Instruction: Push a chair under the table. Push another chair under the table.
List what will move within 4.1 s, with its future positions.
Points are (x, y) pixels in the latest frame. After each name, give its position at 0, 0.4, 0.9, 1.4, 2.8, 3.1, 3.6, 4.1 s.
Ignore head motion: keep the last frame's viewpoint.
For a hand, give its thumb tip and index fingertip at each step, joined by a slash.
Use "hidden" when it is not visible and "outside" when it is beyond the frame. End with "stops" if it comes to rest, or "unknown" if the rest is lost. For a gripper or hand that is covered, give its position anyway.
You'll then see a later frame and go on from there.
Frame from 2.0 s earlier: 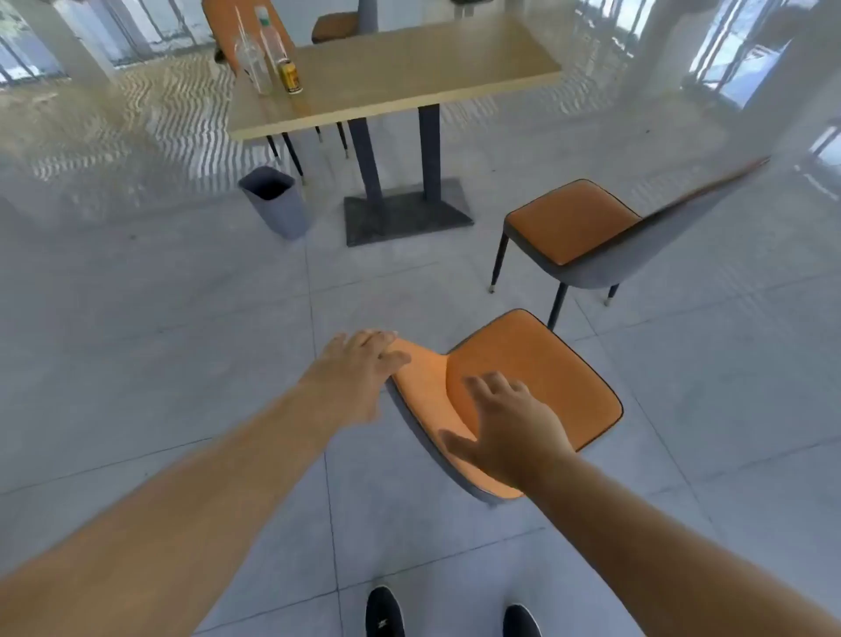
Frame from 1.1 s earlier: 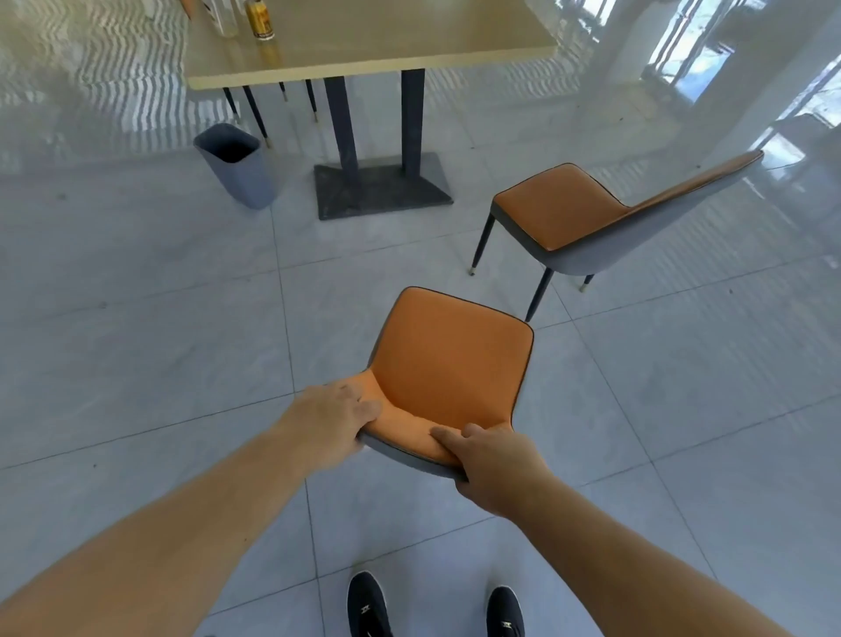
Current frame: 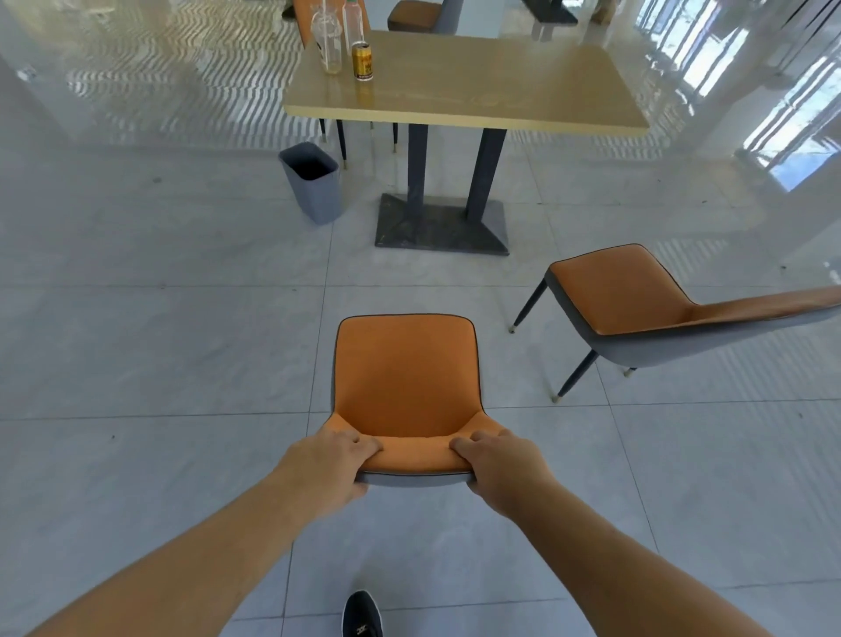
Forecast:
orange chair with grey back: (409, 401) (399, 342) (400, 285) (392, 242) (396, 211) stops
left hand: (371, 479)/(380, 443) (355, 388)/(366, 362) (361, 297)/(372, 277) (352, 227)/(363, 214) (391, 120)/(388, 98) (518, 77)/(525, 43) outside outside
right hand: (461, 464)/(453, 443) (437, 381)/(432, 367) (432, 295)/(427, 286) (413, 227)/(410, 223) (439, 137)/(456, 119) (558, 102)/(589, 85) outside outside

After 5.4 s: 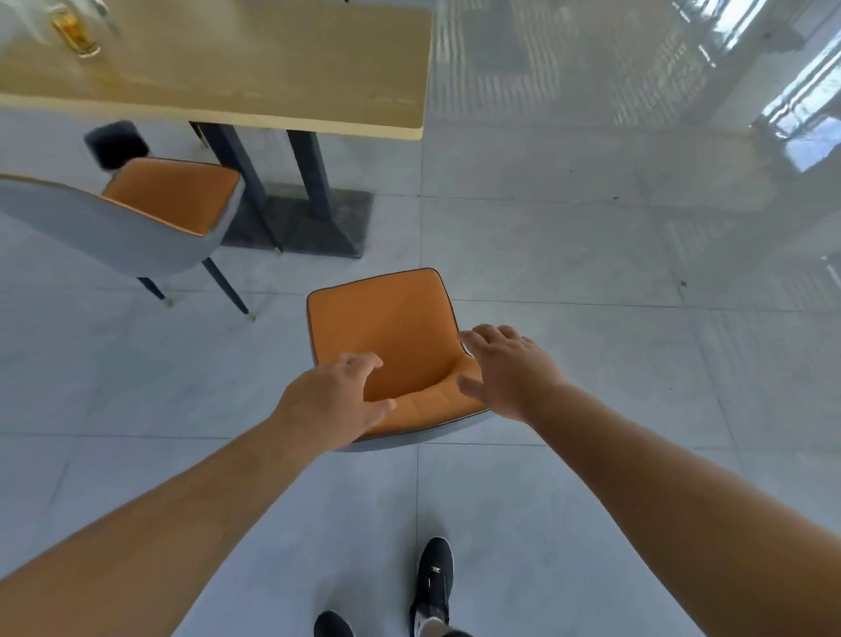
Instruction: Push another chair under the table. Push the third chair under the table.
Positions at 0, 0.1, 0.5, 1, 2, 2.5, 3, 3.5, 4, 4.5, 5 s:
orange chair with grey back: (145, 217) (145, 217) (145, 217) (145, 217) (145, 217) (145, 217) (145, 217) (115, 201) (81, 176) outside hidden
orange chair with grey back: (394, 355) (394, 355) (389, 360) (387, 353) (279, 278) (263, 217) (242, 182) (221, 177) (199, 171) (116, 99) hidden
left hand: (394, 395)/(377, 356) (395, 412)/(376, 371) (383, 459)/(369, 414) (367, 432)/(362, 399) (197, 316)/(205, 291) (193, 244)/(202, 223) (176, 201)/(192, 185) (39, 189)/(53, 174) (26, 201)/(32, 187) (28, 92)/(54, 84) outside
right hand: (455, 374)/(463, 333) (450, 392)/(458, 348) (452, 443)/(447, 399) (451, 410)/(435, 388) (273, 322)/(274, 303) (265, 244)/(265, 229) (257, 208)/(259, 197) (167, 207)/(174, 204) (158, 210)/(159, 212) (84, 101)/(128, 98) outside

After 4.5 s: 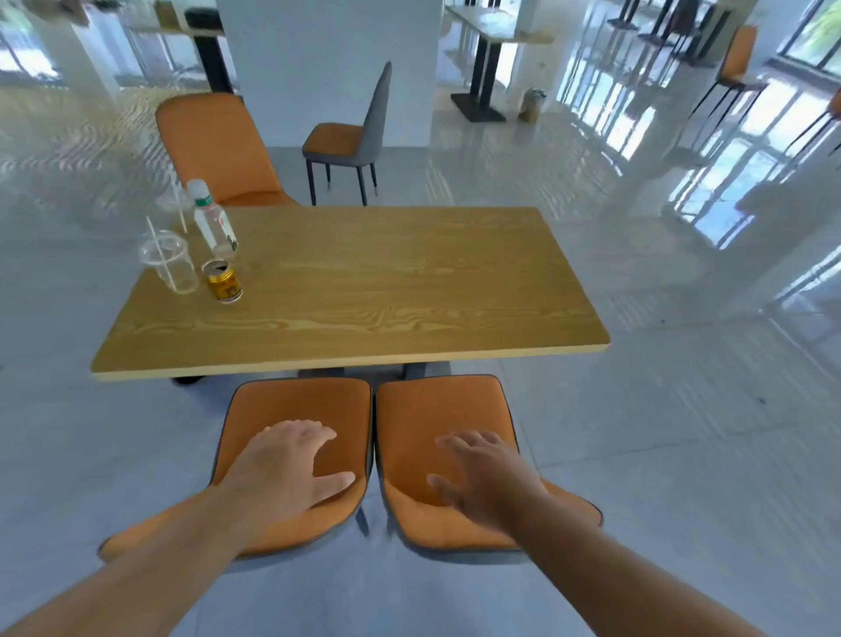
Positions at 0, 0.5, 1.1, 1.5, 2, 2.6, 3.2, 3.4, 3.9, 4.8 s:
left hand: (355, 475)/(336, 429) outside outside outside outside outside outside outside outside (391, 62)/(376, 67)
right hand: (429, 474)/(437, 436) outside unknown

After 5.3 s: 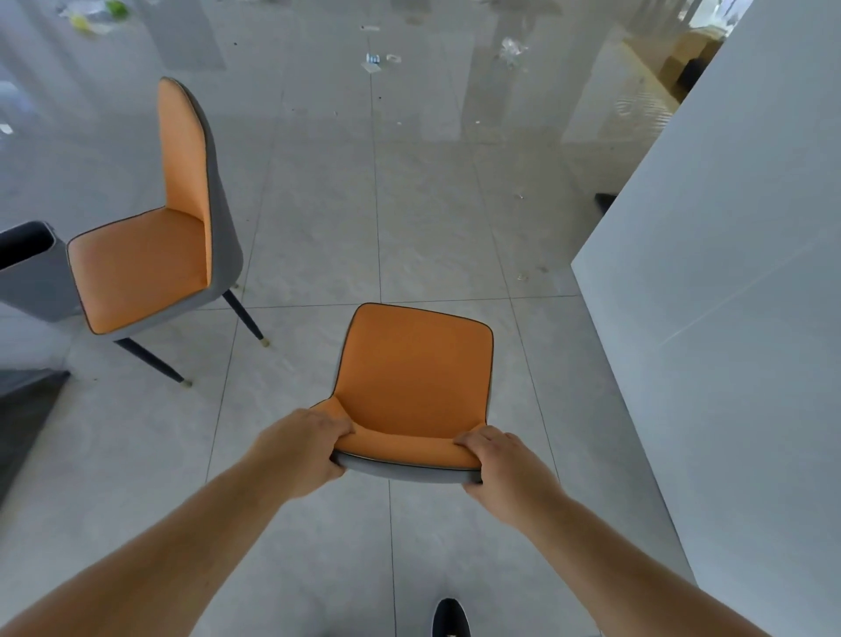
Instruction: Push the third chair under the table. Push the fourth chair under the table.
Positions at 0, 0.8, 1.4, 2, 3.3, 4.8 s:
orange chair with grey back: (413, 394) (254, 430) (103, 486) outside outside outside
left hand: (345, 460)/(350, 444) (148, 551)/(138, 546) outside outside outside (167, 70)/(138, 79)
right hand: (462, 475)/(453, 436) (296, 487)/(276, 456) (116, 503)/(80, 492) outside outside (168, 52)/(151, 44)

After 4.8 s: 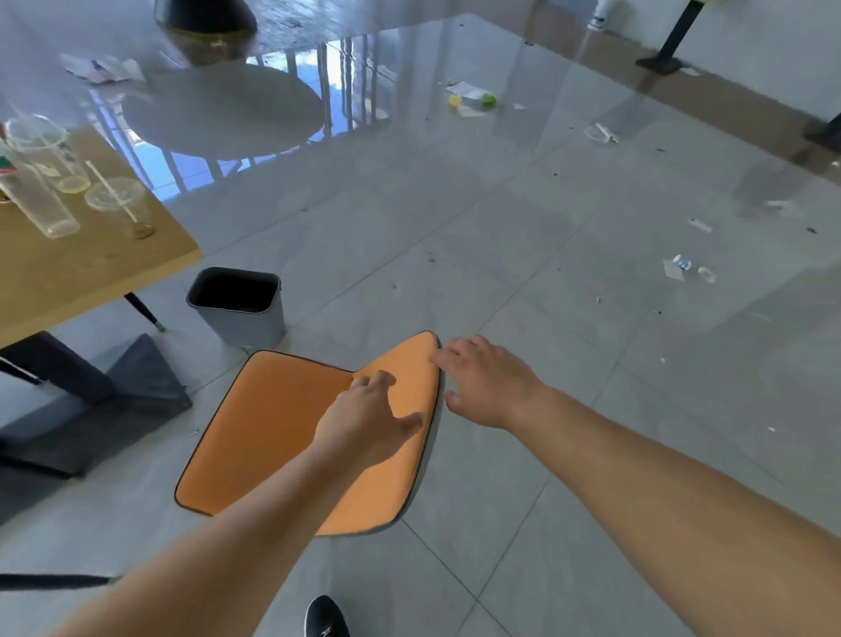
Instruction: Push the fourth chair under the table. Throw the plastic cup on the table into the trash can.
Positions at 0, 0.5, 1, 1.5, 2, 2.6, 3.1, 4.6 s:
orange chair with grey back: (315, 433) (327, 431) (293, 435) (202, 453) (126, 434) (74, 423) (41, 441) (99, 383)
left hand: (423, 411)/(390, 373) (436, 428)/(390, 414) (376, 476)/(351, 456) (211, 545)/(202, 507) (66, 527)/(72, 485) outside/(9, 470) outside outside
right hand: (443, 388)/(435, 353) (446, 388)/(415, 377) (398, 406)/(376, 399) (275, 464)/(262, 449) (172, 441)/(158, 429) (111, 427)/(98, 415) outside outside/(2, 85)

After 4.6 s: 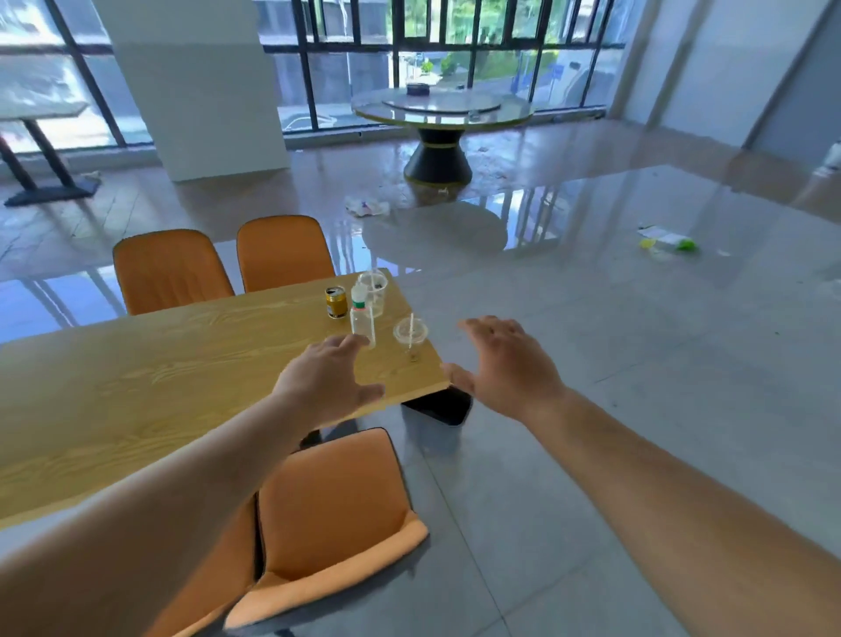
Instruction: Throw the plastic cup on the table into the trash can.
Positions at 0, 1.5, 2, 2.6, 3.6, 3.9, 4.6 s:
clear plastic cup with domed lid and straw: (374, 292) (374, 292) (374, 292) (374, 292) (379, 294) (413, 293) (427, 327)
clear plastic cup with flat lid and white straw: (411, 336) (411, 336) (411, 336) (411, 336) (410, 333) (432, 317) (466, 338)
left hand: (389, 387)/(368, 338) (512, 167)/(484, 149) (449, 188)/(410, 185) (399, 246)/(362, 263) (417, 315)/(403, 331) (440, 299)/(422, 319) (468, 318)/(459, 345)
right hand: (446, 363)/(465, 322) (545, 161)/(540, 143) (448, 198)/(427, 180) (394, 236)/(361, 227) (399, 288)/(367, 283) (433, 285)/(403, 285) (444, 320)/(414, 322)

